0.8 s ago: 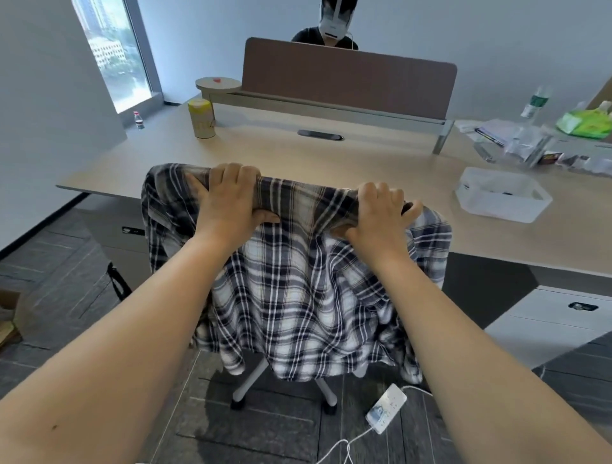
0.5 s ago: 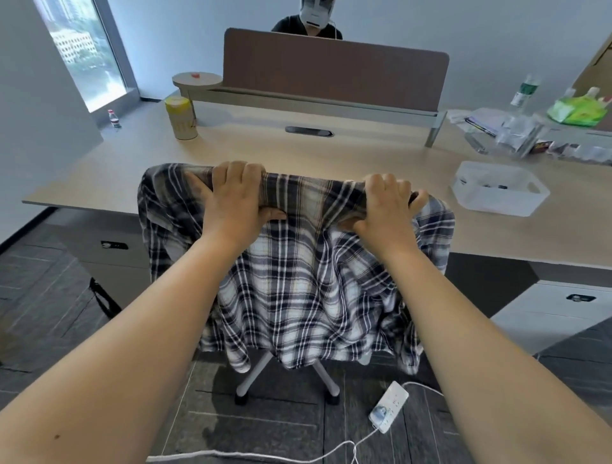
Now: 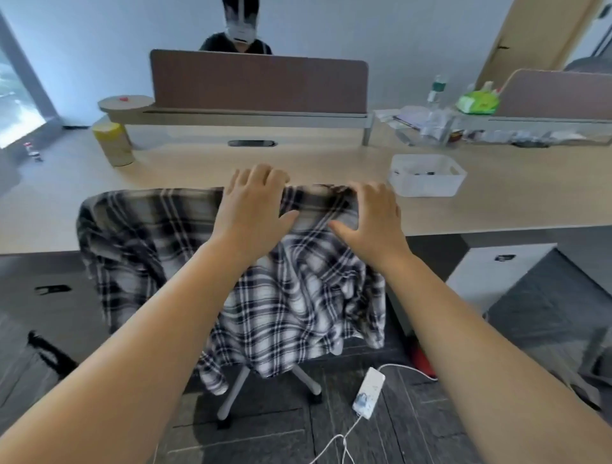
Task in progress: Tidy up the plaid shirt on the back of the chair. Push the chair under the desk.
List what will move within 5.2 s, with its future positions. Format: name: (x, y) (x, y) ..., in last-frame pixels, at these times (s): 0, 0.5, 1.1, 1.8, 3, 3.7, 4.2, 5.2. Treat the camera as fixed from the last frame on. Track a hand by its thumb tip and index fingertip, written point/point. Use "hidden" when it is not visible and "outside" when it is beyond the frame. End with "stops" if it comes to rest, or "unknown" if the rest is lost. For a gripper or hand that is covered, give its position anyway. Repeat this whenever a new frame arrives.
left hand: (295, 205)/(282, 172) outside outside outside outside outside outside outside
right hand: (328, 217)/(348, 183) outside outside outside outside outside outside outside

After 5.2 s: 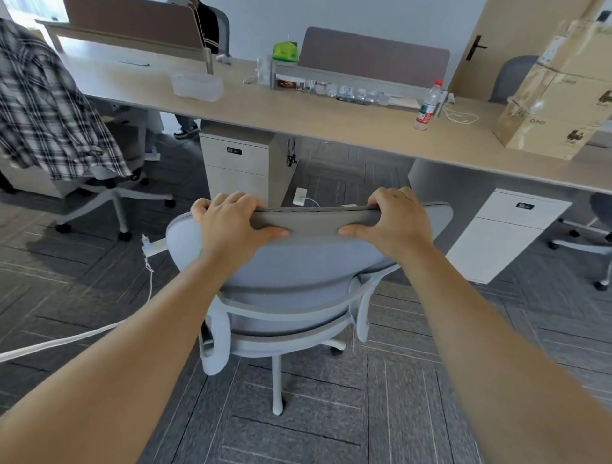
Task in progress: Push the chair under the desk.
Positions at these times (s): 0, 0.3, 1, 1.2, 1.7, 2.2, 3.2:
gray mesh-back office chair: (298, 282) (309, 288) (363, 281) (378, 261) (415, 211) (410, 169) (397, 133)
left hand: (291, 227)/(258, 213) (312, 229)/(278, 209) (378, 213)/(357, 192) (394, 202)/(371, 184) (418, 163)/(398, 152) (414, 131)/(396, 126) (400, 102)/(382, 102)
right hand: (337, 225)/(366, 206) (356, 235)/(394, 226) (407, 230)/(441, 227) (420, 214)/(452, 214) (441, 170)/(462, 169) (433, 134)/(451, 133) (411, 107)/(425, 107)

